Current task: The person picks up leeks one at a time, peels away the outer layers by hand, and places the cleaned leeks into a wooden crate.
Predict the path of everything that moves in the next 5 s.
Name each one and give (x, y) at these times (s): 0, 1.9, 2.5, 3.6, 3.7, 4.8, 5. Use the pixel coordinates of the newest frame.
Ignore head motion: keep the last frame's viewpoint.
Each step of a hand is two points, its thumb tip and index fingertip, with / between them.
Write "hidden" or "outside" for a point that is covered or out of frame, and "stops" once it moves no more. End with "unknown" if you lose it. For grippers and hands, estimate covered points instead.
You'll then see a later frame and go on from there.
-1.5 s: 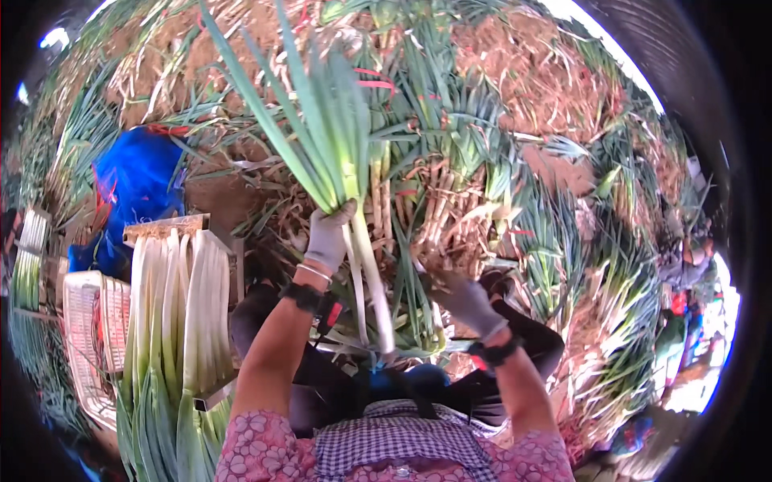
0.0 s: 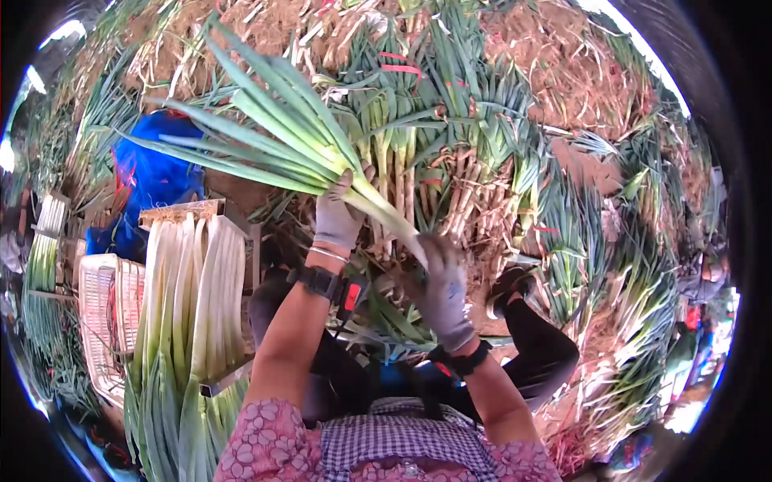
leeks with white stalks and green leaves: (352, 187) (185, 344) (204, 350) hidden hidden hidden hidden
leek with long green leaves: hidden hidden hidden (490, 168) (479, 165) (368, 217) (364, 200)
left hand: (344, 171)/(349, 158) (199, 342)/(193, 313) (209, 359)/(201, 325) (412, 271)/(422, 245) (402, 262)/(410, 242) (364, 216)/(360, 201) (362, 188)/(369, 176)
right hand: (403, 278)/(416, 239) (298, 288)/(288, 286) (201, 278)/(209, 272) (454, 224)/(460, 223) (447, 215)/(446, 216) (402, 286)/(402, 285) (444, 325)/(447, 309)

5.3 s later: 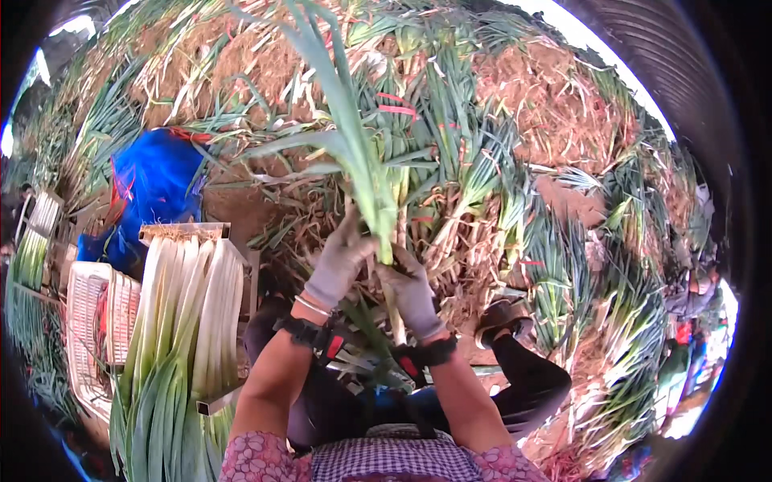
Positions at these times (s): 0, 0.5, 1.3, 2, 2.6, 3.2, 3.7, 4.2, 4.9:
leek with long green leaves: (384, 235) (361, 230) (378, 242) (365, 230) (393, 243) (359, 226) (357, 228) (346, 231) (329, 231)
left hand: (375, 231)/(376, 207) (353, 211)/(349, 200) (378, 227)/(386, 219) (366, 218)/(372, 207) (382, 242)/(385, 219) (359, 208)/(350, 193) (362, 215)/(358, 202) (361, 219)/(360, 222) (344, 220)/(342, 225)
right hand: (381, 267)/(387, 241) (378, 294)/(380, 286) (381, 249)/(379, 237) (394, 290)/(416, 263) (397, 269)/(402, 254) (402, 266)/(400, 259) (386, 330)/(394, 320) (439, 365)/(443, 366) (451, 379)/(443, 383)

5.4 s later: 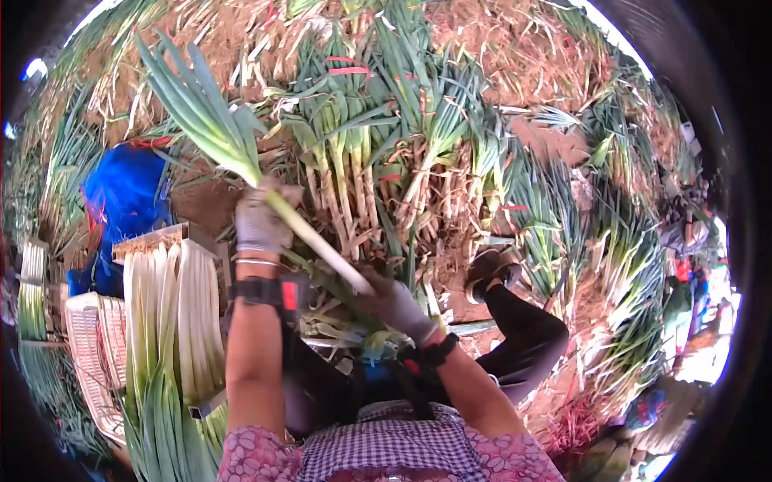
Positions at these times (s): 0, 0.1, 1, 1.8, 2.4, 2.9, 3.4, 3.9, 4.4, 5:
leek with long green leaves: (268, 193) (242, 202) (258, 224) (301, 208) (276, 212) (297, 223) (298, 210) (278, 221) (257, 217) (266, 210)
leek with long green leaves: (429, 159) (429, 159) (435, 148) (331, 210) (291, 210) (323, 218) (331, 215) (313, 223) (279, 225) (284, 220)
left hand: (268, 176)/(279, 177) (248, 179)/(254, 174) (270, 213)/(268, 194) (323, 195)/(328, 187) (295, 202)/(289, 188) (318, 214)/(313, 194) (319, 200)/(314, 187) (306, 201)/(299, 184) (275, 200)/(272, 193) (285, 193)/(283, 187)
right hand: (354, 296)/(358, 278) (364, 316)/(369, 301) (388, 212)/(400, 191) (406, 320)/(401, 287) (341, 273)/(342, 259) (335, 235)/(344, 204) (349, 229)/(350, 210) (323, 232)/(332, 215) (314, 249)/(320, 216) (323, 247)/(321, 226)

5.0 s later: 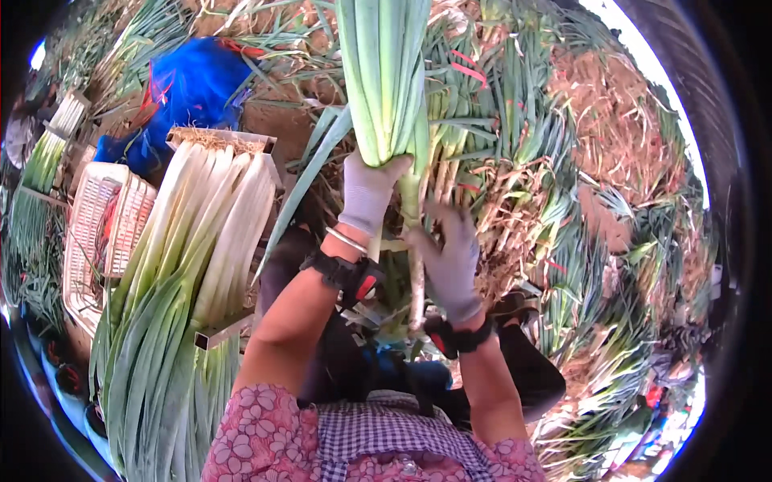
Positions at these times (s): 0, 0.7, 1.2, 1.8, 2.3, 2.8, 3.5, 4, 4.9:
leek with long green leaves: (378, 166) (392, 169) (384, 173) (364, 166) (364, 155) (355, 160) (354, 148) (351, 156) (417, 182)
leek with long green leaves: (411, 187) (425, 191) (420, 199) (401, 182) (396, 173) (392, 171) (370, 141) (360, 147) (434, 167)
left hand: (406, 160)/(404, 153) (421, 160)/(418, 142) (410, 161)/(409, 144) (393, 157)/(390, 148) (389, 138)/(385, 130) (380, 139)/(381, 138) (374, 133)/(370, 136) (364, 136)/(365, 139) (420, 152)/(443, 156)
right hand: (421, 227)/(431, 208) (437, 241)/(428, 224) (437, 212)/(427, 209) (440, 266)/(448, 248) (466, 242)/(462, 240) (414, 280)/(424, 261) (460, 349)/(470, 326) (461, 314)/(451, 305) (502, 254)/(492, 230)

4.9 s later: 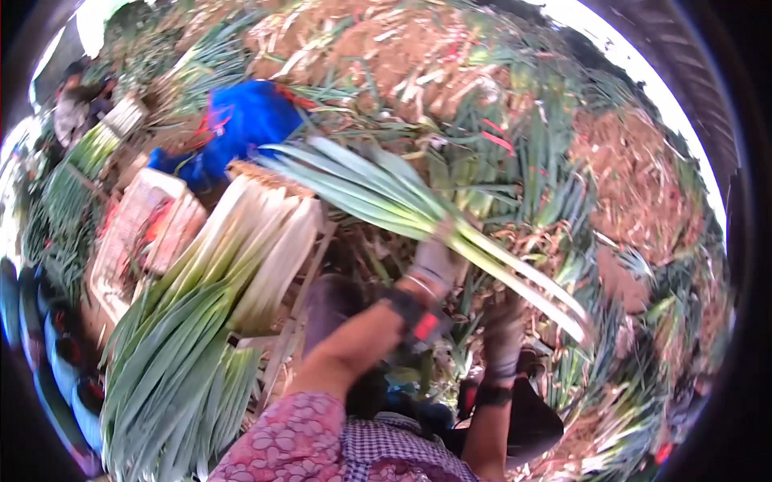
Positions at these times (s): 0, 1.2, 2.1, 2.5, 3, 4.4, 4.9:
leek with long green leaves: (444, 237) (204, 278) (203, 273) (209, 256) (204, 269) hidden hidden
leek with long green leaves: (458, 227) (213, 282) (215, 277) (220, 262) (217, 274) hidden hidden
left hand: (450, 214)/(468, 219) (232, 286)/(229, 254) (237, 290)/(225, 253) (216, 276)/(220, 250) (230, 313)/(215, 275) (187, 191)/(193, 171) (448, 291)/(455, 277)
right hand: (512, 308)/(506, 287) (413, 269)/(402, 259) (274, 254)/(267, 236) (254, 253)/(251, 232) (247, 241)/(246, 218) (267, 226)/(261, 216) (462, 296)/(457, 299)

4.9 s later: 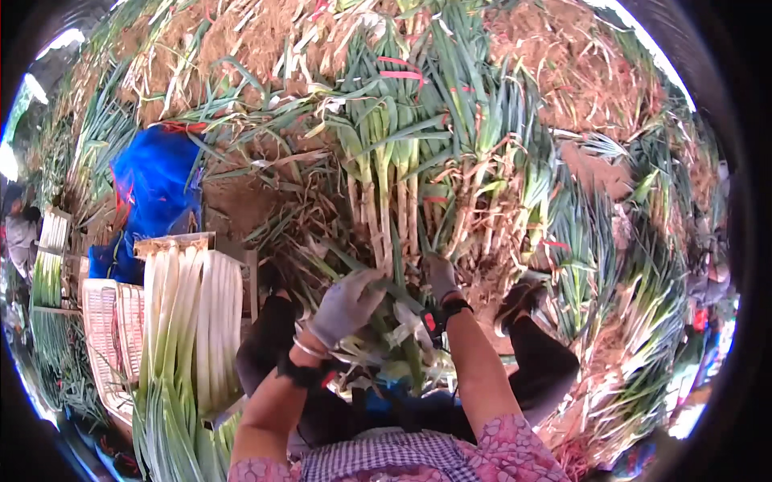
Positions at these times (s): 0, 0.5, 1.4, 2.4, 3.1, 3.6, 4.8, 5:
thick leek with bent leaves: (413, 187) (439, 152) outside (273, 270) (320, 266) (315, 282) (310, 288) (318, 283)
left hand: (402, 294)/(406, 273) (406, 264)/(410, 245) (410, 250)/(409, 243) (298, 207)/(335, 204) (330, 230)/(352, 218) (347, 239)/(359, 219) (339, 234)/(358, 214) (337, 236)/(355, 217)
right hand: (443, 260)/(439, 264) (424, 250)/(430, 252) (478, 364)/(469, 364) (348, 279)/(352, 271) (426, 279)/(428, 274) (376, 279)/(373, 266) (398, 281)/(397, 274) (377, 272)/(385, 267)

